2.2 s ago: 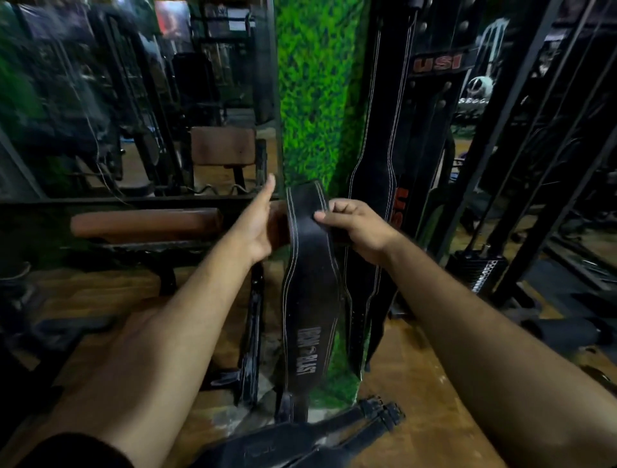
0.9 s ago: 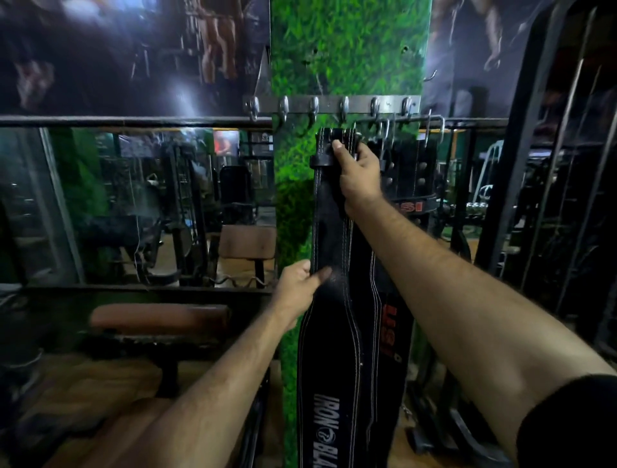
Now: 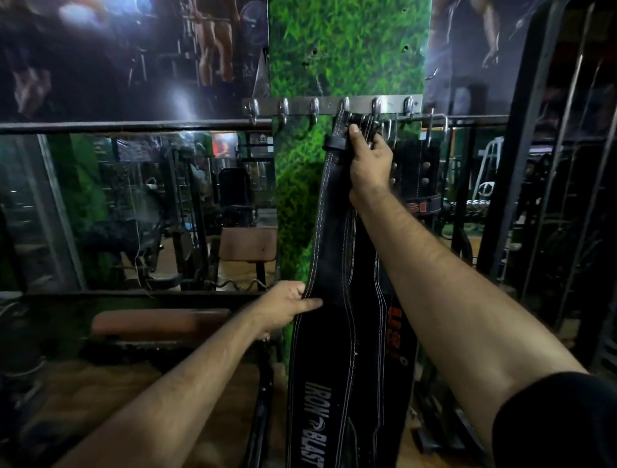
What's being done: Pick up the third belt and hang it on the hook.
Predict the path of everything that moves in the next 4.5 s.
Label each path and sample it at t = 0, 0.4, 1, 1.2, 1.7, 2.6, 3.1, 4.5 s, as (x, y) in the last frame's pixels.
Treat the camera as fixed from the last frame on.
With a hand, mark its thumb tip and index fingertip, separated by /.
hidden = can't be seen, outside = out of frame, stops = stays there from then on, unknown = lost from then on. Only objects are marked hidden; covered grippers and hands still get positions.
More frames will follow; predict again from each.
black Iron Blast lifting belt: (321, 365) (309, 367) (303, 387) (308, 383) (324, 401) (283, 415) (282, 404) (299, 326)
left hand: (326, 305)/(311, 310) (304, 195)/(301, 212) (294, 217)/(297, 226) (298, 214)/(308, 221) (296, 216)/(301, 226) (298, 254)/(297, 257) (276, 206)/(278, 212) (310, 173)/(317, 188)
right hand: (350, 130)/(350, 136) (315, 154)/(312, 177) (301, 354)/(313, 356) (305, 269)/(312, 276) (306, 370)/(319, 363) (306, 219)/(304, 230) (283, 222)/(303, 236) (316, 190)/(310, 208)

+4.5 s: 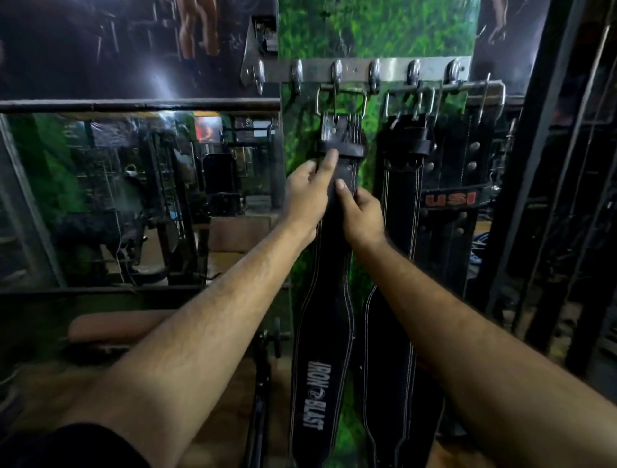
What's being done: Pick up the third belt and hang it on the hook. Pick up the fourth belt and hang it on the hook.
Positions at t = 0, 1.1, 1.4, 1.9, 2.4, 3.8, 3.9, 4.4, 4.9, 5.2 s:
black Iron Blast lifting belt: (323, 345) (329, 364) (336, 377) (336, 405) (332, 444) hidden hidden (353, 310) stops
left hand: (334, 156)/(339, 175) (323, 407)/(323, 398) (330, 452)/(326, 442) outside outside outside outside outside outside outside
right hand: (339, 178)/(331, 200) (331, 412)/(331, 404) (333, 457)/(332, 448) outside outside outside outside outside outside outside

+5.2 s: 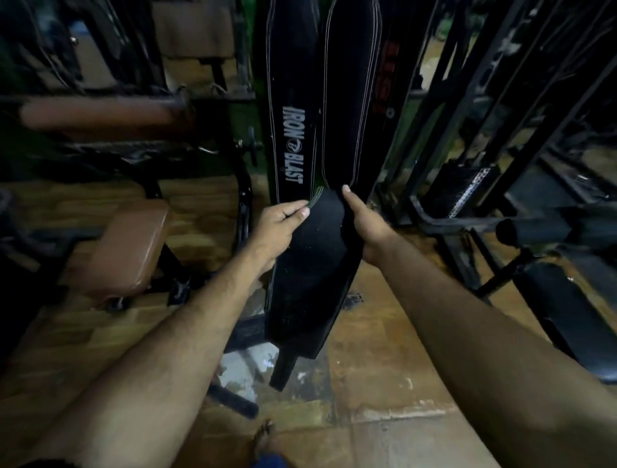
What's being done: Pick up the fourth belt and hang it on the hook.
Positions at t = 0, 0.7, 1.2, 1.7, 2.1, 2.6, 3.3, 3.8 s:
black leather belt with two loops: (310, 275) (306, 283) (263, 233) (230, 107) (287, 100) (284, 124) (293, 98) (267, 114)
left hand: (304, 214)/(306, 204) (282, 68)/(282, 84) outside/(253, 2) outside outside outside (298, 17)/(291, 27) outside
right hand: (342, 186)/(321, 210) (298, 112)/(289, 127) outside outside outside outside outside outside

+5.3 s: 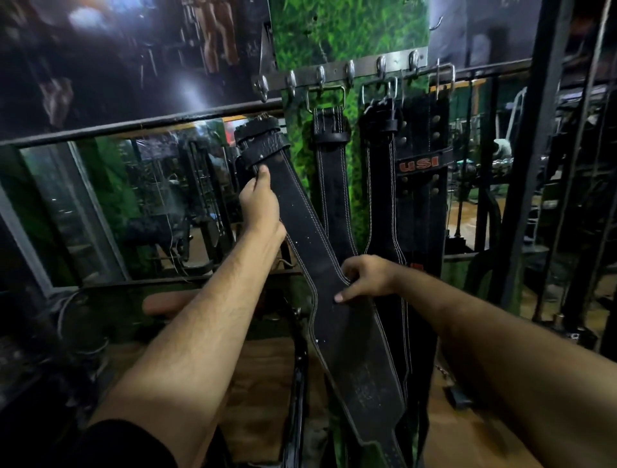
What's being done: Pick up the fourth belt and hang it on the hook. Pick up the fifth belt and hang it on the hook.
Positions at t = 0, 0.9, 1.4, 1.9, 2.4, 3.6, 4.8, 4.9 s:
black leather belt with two loops: (352, 343) (290, 347) (307, 311) (305, 286) (300, 296) (323, 316) (339, 403) (339, 403)
left hand: (267, 166)/(276, 181) (269, 129)/(277, 143) (257, 109)/(272, 124) (265, 91)/(274, 101) (268, 114)/(282, 128) (319, 352)/(315, 341) outside outside
right hand: (337, 301)/(342, 283) (287, 159)/(300, 154) (280, 135)/(288, 124) (291, 112)/(294, 102) (291, 131)/(302, 130) (326, 353)/(329, 340) outside outside

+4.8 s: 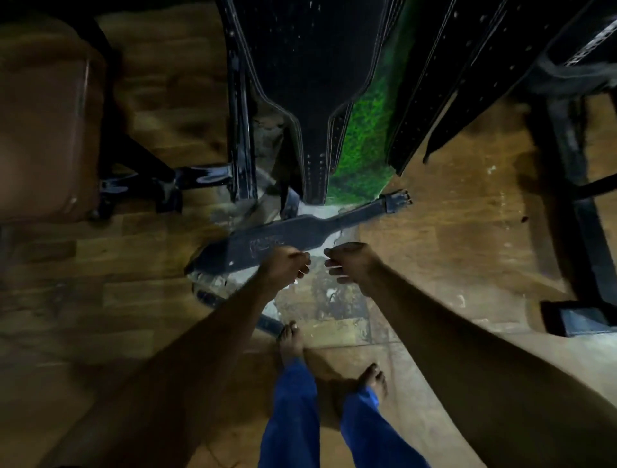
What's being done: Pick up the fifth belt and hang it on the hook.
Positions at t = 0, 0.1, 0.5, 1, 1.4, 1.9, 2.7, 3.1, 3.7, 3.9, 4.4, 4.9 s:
black leather USI belt with slanted loop: (265, 244) (265, 244) (265, 244) (287, 240) (296, 247) (344, 251) hidden hidden hidden hidden hidden hidden
left hand: (306, 258)/(308, 268) (306, 267)/(308, 275) (303, 249)/(301, 252) (302, 236)/(286, 222) (319, 228)/(298, 219) (366, 167)/(341, 195) unknown
right hand: (325, 253)/(331, 256) (324, 255)/(328, 259) (314, 245)/(314, 248) (313, 242)/(312, 247) (335, 235)/(331, 241) (407, 198)/(389, 215) unknown

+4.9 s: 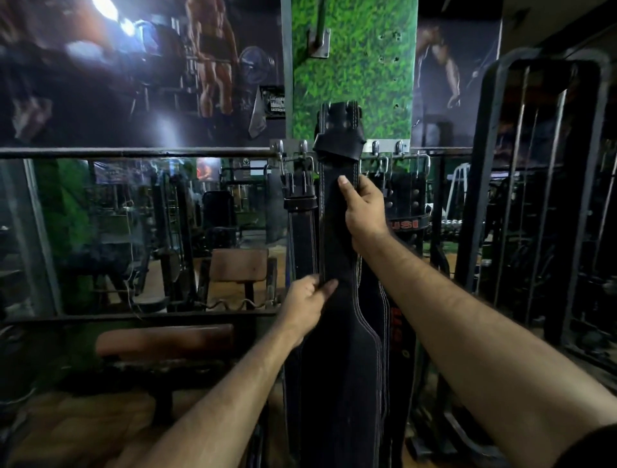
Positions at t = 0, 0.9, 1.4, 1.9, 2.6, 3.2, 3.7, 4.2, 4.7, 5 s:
black leather USI belt with slanted loop: (340, 381) (314, 393) (293, 394) (284, 397) (266, 418) (261, 399) (231, 401) (279, 372) (311, 339) (296, 320)
left hand: (335, 279)/(336, 279) (323, 276)/(309, 285) (302, 309)/(295, 309) (282, 208)/(281, 219) (263, 224)/(263, 231) (233, 217)/(237, 225) (255, 240)/(258, 236) (261, 185)/(266, 197) (270, 171)/(275, 177) (272, 151)/(273, 160)
right hand: (338, 182)/(335, 185) (320, 187)/(317, 196) (310, 207)/(304, 213) (277, 262)/(279, 269) (255, 271)/(256, 272) (270, 371)/(278, 357) (270, 207)/(270, 214) (281, 207)/(286, 195) (285, 179)/(290, 185) (282, 161)/(288, 173)

